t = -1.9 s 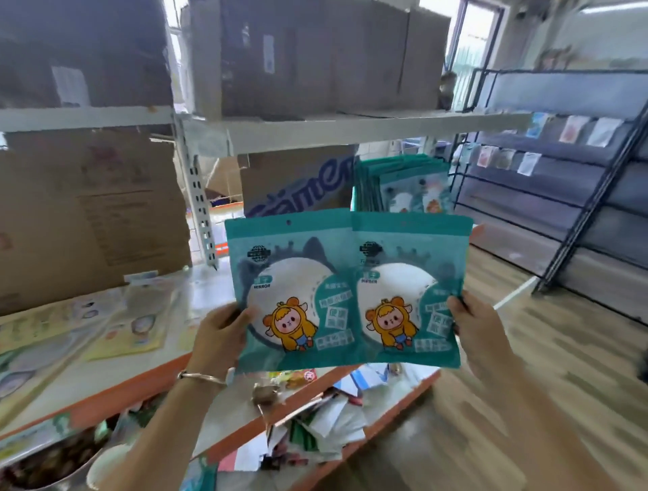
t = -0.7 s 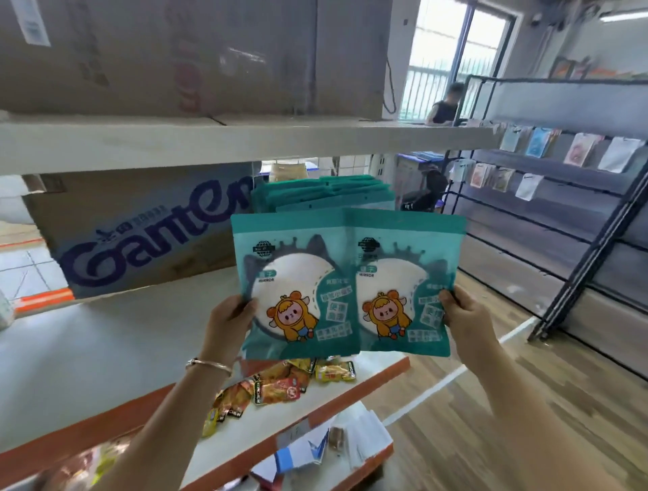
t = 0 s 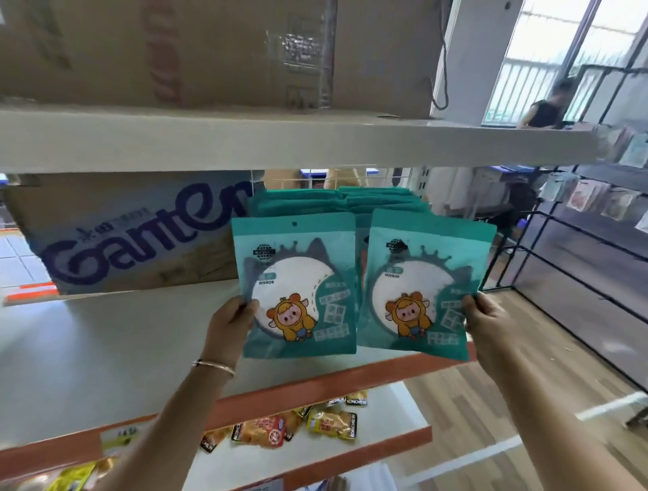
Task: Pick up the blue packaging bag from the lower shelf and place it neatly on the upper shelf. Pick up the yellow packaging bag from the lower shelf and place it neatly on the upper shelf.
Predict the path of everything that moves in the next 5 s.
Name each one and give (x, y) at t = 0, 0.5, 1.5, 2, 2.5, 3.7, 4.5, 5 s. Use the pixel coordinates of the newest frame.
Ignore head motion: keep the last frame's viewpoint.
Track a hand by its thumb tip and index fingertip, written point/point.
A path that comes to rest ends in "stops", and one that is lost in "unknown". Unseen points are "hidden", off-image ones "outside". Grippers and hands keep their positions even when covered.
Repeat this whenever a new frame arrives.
teal cartoon mirror bag: (297, 286) (311, 280) (309, 279) (314, 282) stops
teal cartoon mirror bag: (423, 284) (401, 277) (396, 265) (399, 269) stops
left hand: (255, 306)/(253, 317) (287, 297)/(280, 297) (309, 319)/(272, 300) (276, 329)/(266, 317) (273, 421)/(270, 406) outside outside outside
right hand: (464, 299)/(453, 293) (427, 282)/(426, 276) (394, 309)/(433, 271) (410, 319)/(433, 290) (406, 370)/(399, 353) outside outside outside

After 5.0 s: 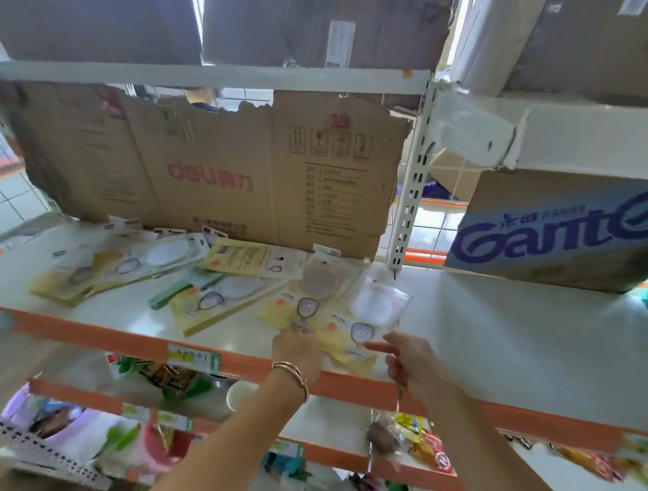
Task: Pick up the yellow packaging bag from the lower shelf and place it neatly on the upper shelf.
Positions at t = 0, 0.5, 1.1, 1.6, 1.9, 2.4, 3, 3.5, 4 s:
yellow mirror bag: (309, 297) (313, 303) (333, 317) (350, 323) (352, 331) (421, 355) (569, 382) (551, 359) (557, 338)
yellow mirror bag: (364, 320) (367, 320) (382, 335) (387, 343) (391, 371) (495, 401) (647, 435) (634, 413) (604, 265)
left hand: (302, 340)/(296, 311) (326, 350)/(319, 349) (337, 333)/(300, 312) (345, 343)/(318, 320) (336, 310)/(337, 326) (409, 354)/(416, 367) (561, 397)/(555, 396) (529, 370)/(543, 362) (553, 356)/(540, 338)
right hand: (382, 342)/(380, 341) (356, 339)/(359, 342) (383, 355)/(382, 345) (364, 347)/(367, 349) (381, 356)/(373, 366) (506, 396)/(502, 406) outside outside (636, 272)/(629, 272)

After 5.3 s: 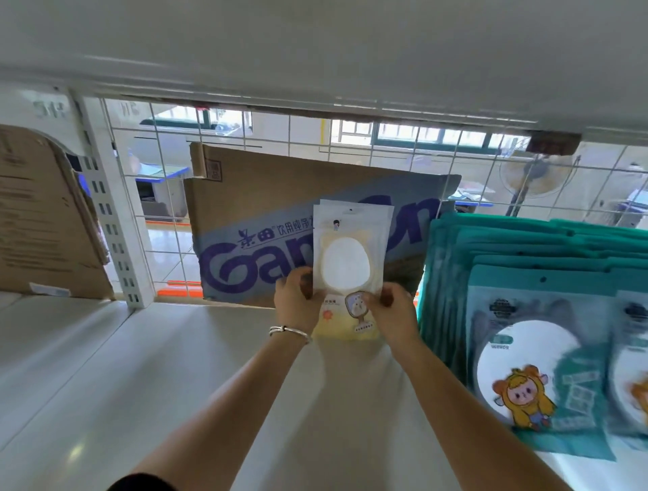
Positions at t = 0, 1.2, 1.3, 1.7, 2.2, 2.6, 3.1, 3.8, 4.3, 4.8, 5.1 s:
left hand: (322, 292)/(312, 274) (272, 387)/(269, 345) (254, 404)/(258, 355) (187, 468)/(200, 415) outside unknown
right hand: (364, 296)/(372, 292) (369, 365)/(369, 342) (361, 382)/(358, 363) (338, 444)/(331, 427) outside outside outside outside outside outside outside

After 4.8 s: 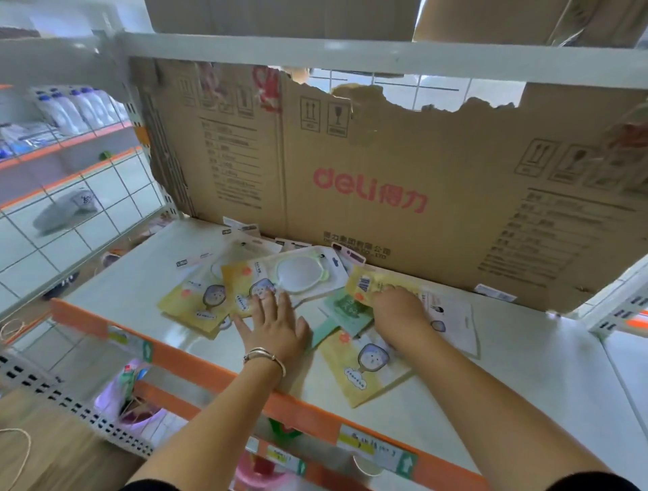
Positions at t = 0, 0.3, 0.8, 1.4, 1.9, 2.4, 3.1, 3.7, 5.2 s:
yellow bag with pink mirror: (413, 304) (419, 311) (418, 295) (389, 360) (405, 346) (415, 359) (401, 367) (462, 419) outside
yellow bag with green mirror: (283, 278) (283, 278) (283, 278) (283, 278) (283, 278) (308, 326) (313, 334) (345, 336) outside
left hand: (299, 313)/(283, 287) (299, 312)/(281, 287) (298, 312)/(282, 287) (295, 311)/(285, 291) (279, 293)/(282, 287) (337, 319)/(327, 330) (301, 334)/(276, 337) (326, 323)/(309, 327) outside
right hand: (386, 309)/(378, 296) (397, 311)/(391, 301) (442, 265)/(436, 259) (430, 338)/(423, 343) (447, 340)/(440, 341) (433, 382)/(428, 380) (397, 385)/(402, 330) (426, 388)/(430, 386) unknown

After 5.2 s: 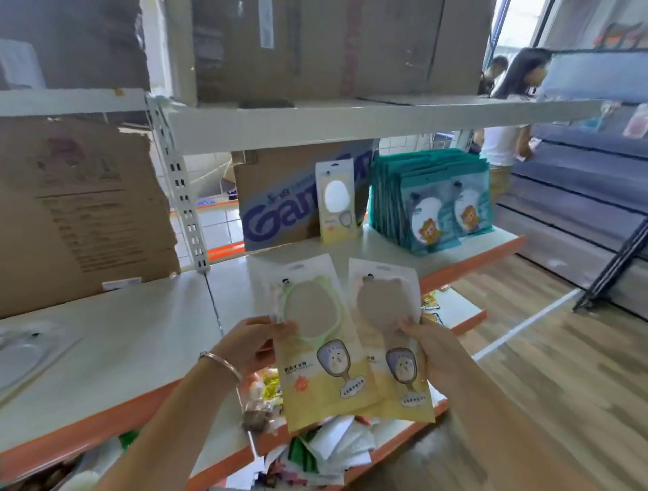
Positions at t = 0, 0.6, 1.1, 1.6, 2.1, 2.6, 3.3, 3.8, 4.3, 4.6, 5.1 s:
yellow bag with pink mirror: (392, 339) (367, 251) (349, 203) (358, 199) (357, 192) (346, 188) hidden hidden hidden hidden hidden
yellow bag with green mirror: (319, 342) (313, 266) (326, 224) (344, 209) (340, 213) (334, 210) (340, 202) stops
left hand: (297, 330)/(297, 331) (297, 259)/(297, 262) (320, 223)/(312, 238) (333, 209)/(330, 217) (335, 216)/(320, 201) (340, 206)/(313, 202) (328, 188)/(314, 171) (327, 236)/(319, 232) (299, 282)/(293, 276) (263, 342)/(255, 339) outside/(63, 486)
right hand: (396, 324)/(391, 320) (371, 241)/(371, 245) (352, 203)/(351, 203) (359, 199)/(353, 206) (350, 225)/(347, 210) (345, 216)/(342, 195) (349, 218)/(348, 204) (357, 227)/(355, 220) (334, 261)/(328, 259) (312, 306)/(305, 304) (169, 397)/(155, 394)

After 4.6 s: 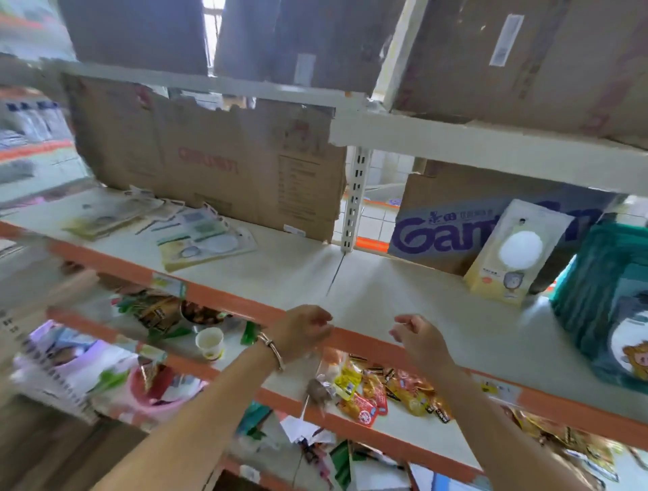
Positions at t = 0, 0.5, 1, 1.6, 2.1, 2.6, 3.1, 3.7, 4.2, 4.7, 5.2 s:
yellow bag with gray mirror: (206, 248) (206, 248) (206, 248) (205, 250) (213, 258) (211, 262) (210, 267) (238, 286) (296, 360) (431, 375) (513, 306)
yellow bag with green mirror: (111, 215) (111, 215) (111, 215) (111, 215) (111, 215) (109, 220) (117, 211) (173, 237) (244, 333) (363, 335) (419, 285)
left hand: (331, 324)/(329, 319) (178, 322)/(186, 315) (140, 272)/(152, 264) (180, 252)/(186, 247) (149, 255)/(166, 253) (100, 211)/(93, 206) (105, 207)/(101, 211) (163, 225)/(158, 226) (254, 317)/(250, 329) (364, 316)/(365, 319) (413, 268)/(415, 270)
right hand: (395, 329)/(391, 323) (254, 312)/(250, 305) (196, 269)/(197, 264) (217, 245)/(216, 245) (201, 245)/(209, 249) (209, 247)/(207, 252) (211, 252)/(211, 256) (240, 268)/(229, 268) (297, 332)/(306, 332) (439, 349)/(437, 364) (525, 300)/(527, 301)

